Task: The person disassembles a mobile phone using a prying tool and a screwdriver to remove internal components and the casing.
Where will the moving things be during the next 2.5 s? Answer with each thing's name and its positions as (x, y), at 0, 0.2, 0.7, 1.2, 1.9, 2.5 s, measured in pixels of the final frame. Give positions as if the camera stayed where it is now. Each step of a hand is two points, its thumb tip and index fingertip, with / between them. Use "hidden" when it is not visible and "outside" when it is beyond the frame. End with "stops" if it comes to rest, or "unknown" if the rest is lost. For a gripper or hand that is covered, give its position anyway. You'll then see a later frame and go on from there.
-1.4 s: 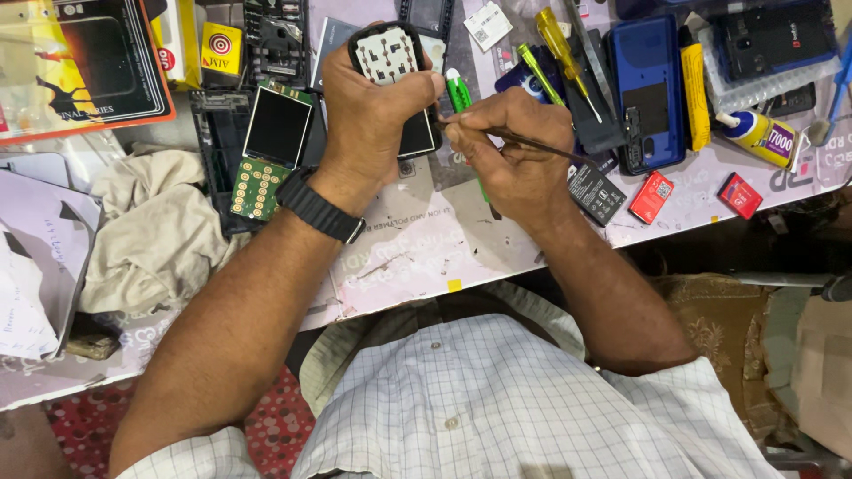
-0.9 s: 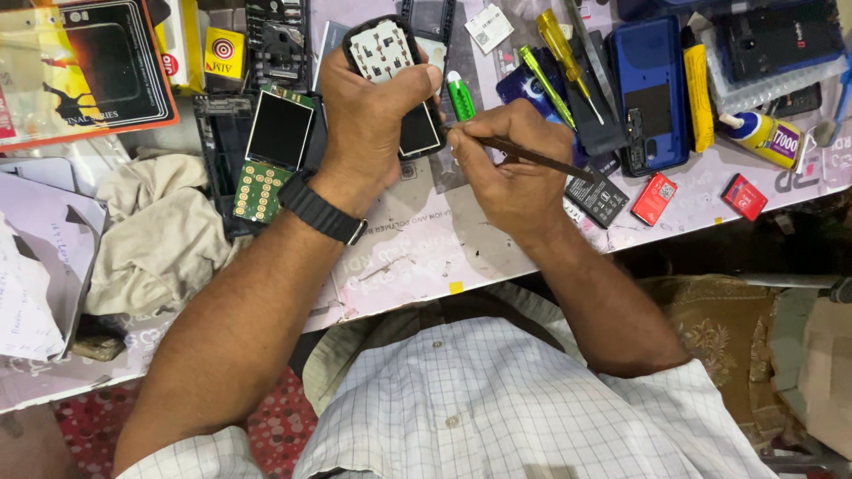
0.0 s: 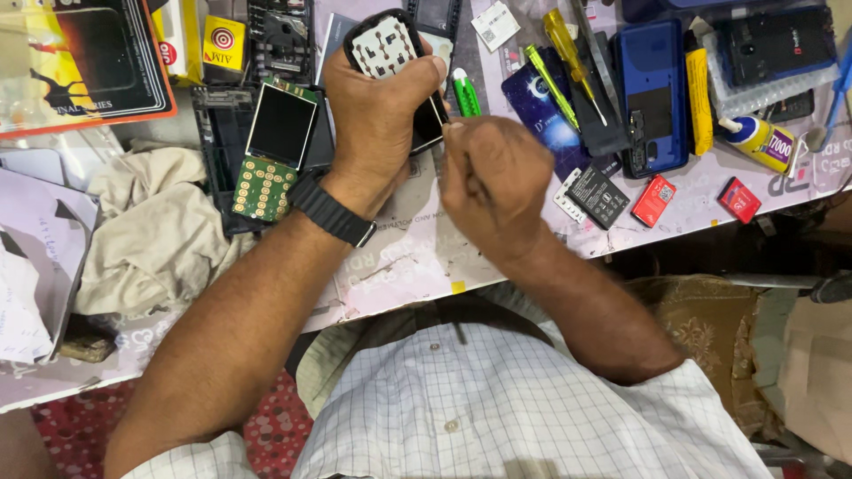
opened phone with white keypad board: (397, 82) (396, 82) (395, 78) (398, 75) (425, 86) (452, 108)
dark metal tweezers (prying tool): (471, 178) (491, 151) (517, 152) (537, 130) (579, 88) (586, 69)
left hand: (437, 62)/(433, 63) (435, 63)/(430, 60) (438, 63)/(430, 56) (440, 59)/(431, 50) outside/(458, 40) (431, 28)/(484, 40)
right hand: (452, 132)/(460, 136) (456, 125)/(468, 127) (458, 125)/(477, 129) (460, 124)/(480, 118) (502, 87)/(513, 72) (503, 77)/(512, 56)

